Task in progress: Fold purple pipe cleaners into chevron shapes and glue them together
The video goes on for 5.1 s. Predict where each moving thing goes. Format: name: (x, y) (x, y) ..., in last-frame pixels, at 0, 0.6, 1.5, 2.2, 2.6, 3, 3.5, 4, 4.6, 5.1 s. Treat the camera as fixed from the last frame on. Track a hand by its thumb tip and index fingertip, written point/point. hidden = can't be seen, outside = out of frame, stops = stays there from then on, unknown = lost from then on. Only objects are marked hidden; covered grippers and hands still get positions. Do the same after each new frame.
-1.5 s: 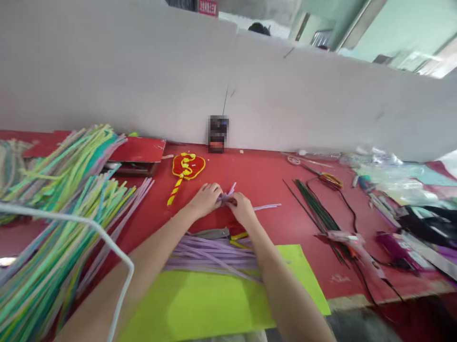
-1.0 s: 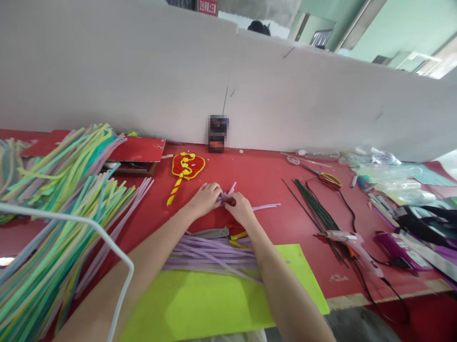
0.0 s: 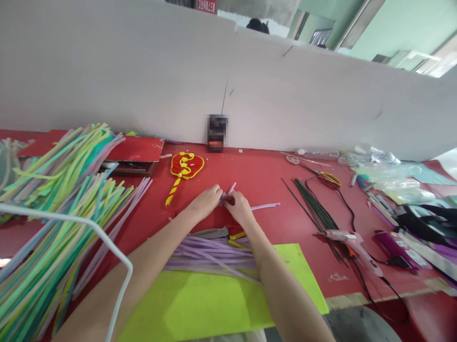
left hand: (220, 199)/(220, 199) (220, 199)/(220, 199) (217, 194)/(221, 196) (215, 189)/(216, 182) (213, 192)/(212, 182) (203, 184)/(209, 180) (203, 185)/(210, 183) (208, 189)/(209, 190) (210, 191)/(211, 192) (213, 193)/(212, 192)
right hand: (227, 203)/(227, 202) (226, 203)/(226, 201) (232, 201)/(227, 198) (229, 198)/(224, 190) (227, 207)/(221, 194) (232, 206)/(225, 191) (238, 210)/(229, 192) (238, 211)/(229, 192) (236, 208)/(227, 192) (235, 206)/(227, 191)

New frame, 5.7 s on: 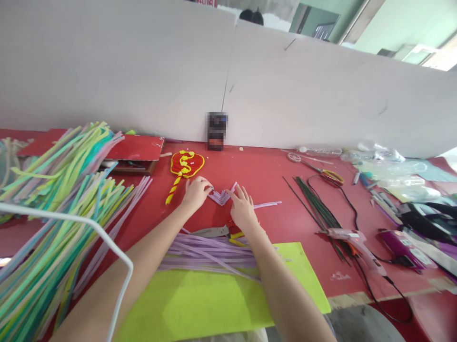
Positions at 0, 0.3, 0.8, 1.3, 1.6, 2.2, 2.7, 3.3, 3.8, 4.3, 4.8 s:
left hand: (210, 188)/(212, 189) (211, 189)/(212, 189) (213, 190)/(212, 191) (212, 182)/(214, 188) (212, 178)/(216, 188) (210, 177)/(215, 188) (208, 177)/(214, 187) (234, 221)/(232, 209) (234, 221)/(231, 208) (234, 221)/(229, 206) (235, 220)/(227, 203)
right hand: (237, 207)/(227, 191) (238, 207)/(227, 191) (240, 204)/(228, 192) (238, 204)/(225, 194) (236, 203)/(222, 193) (235, 205)/(222, 194) (237, 204)/(223, 194) (240, 192)/(231, 190) (235, 186)/(224, 191) (231, 188)/(220, 194) (228, 189)/(219, 198)

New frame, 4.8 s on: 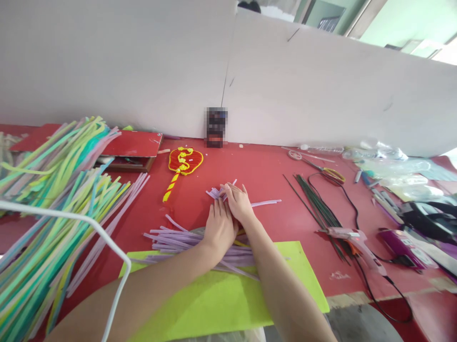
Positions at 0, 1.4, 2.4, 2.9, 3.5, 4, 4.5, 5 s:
left hand: (233, 218)/(225, 201) (234, 219)/(225, 200) (224, 200)/(223, 194) (213, 189)/(215, 187) (214, 190)/(213, 191) stops
right hand: (227, 186)/(217, 196) (228, 186)/(218, 194) (236, 186)/(232, 187) (228, 191)/(224, 191) (232, 189)/(226, 188) (224, 192)/(222, 192) (221, 195)/(220, 194) (228, 188)/(225, 189)

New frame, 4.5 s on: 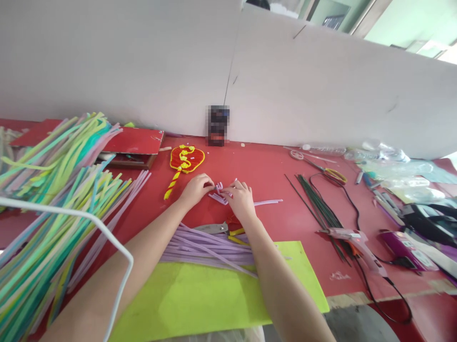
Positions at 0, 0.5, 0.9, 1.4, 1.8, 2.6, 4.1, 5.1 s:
left hand: (214, 187)/(213, 188) (217, 188)/(215, 190) (218, 185)/(219, 184) (218, 185)/(219, 185) (223, 186)/(221, 186) (220, 187)/(219, 188) (220, 192)/(222, 193) (221, 190)/(220, 194)
right hand: (222, 193)/(221, 192) (229, 187)/(226, 188) (230, 188)/(226, 189) (235, 184)/(231, 182) (230, 184)/(227, 185) (231, 190)/(228, 191) (230, 193)/(231, 194) (230, 195)/(231, 194)

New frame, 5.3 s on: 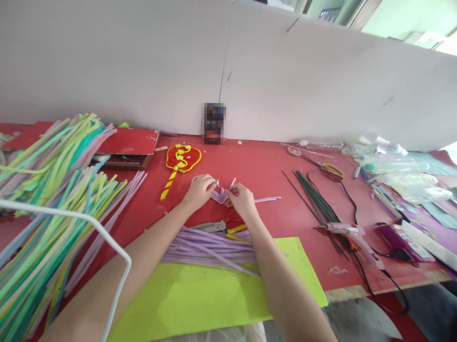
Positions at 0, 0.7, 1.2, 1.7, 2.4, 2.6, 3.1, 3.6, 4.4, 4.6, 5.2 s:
left hand: (215, 183)/(217, 187) (217, 188)/(216, 188) (216, 192)/(217, 192) (217, 192)/(219, 192) (217, 192)/(218, 194) (216, 192)/(218, 195) (218, 192)/(219, 193) (218, 190)/(219, 193) (216, 193)/(219, 192) stops

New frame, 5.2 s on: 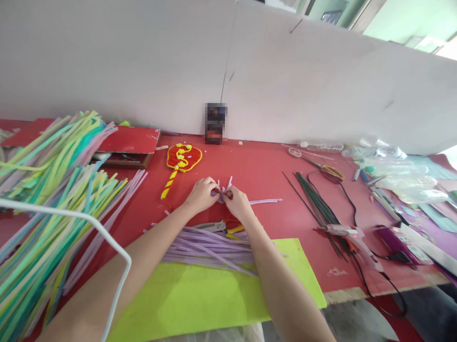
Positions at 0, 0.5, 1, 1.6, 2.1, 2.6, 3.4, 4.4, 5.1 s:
left hand: (217, 194)/(219, 193) (217, 194)/(219, 193) (217, 194)/(219, 194) (217, 189)/(219, 192) (210, 185)/(217, 186) (213, 187)/(220, 187) (211, 189)/(220, 191) (213, 189)/(222, 191) (217, 191)/(219, 190)

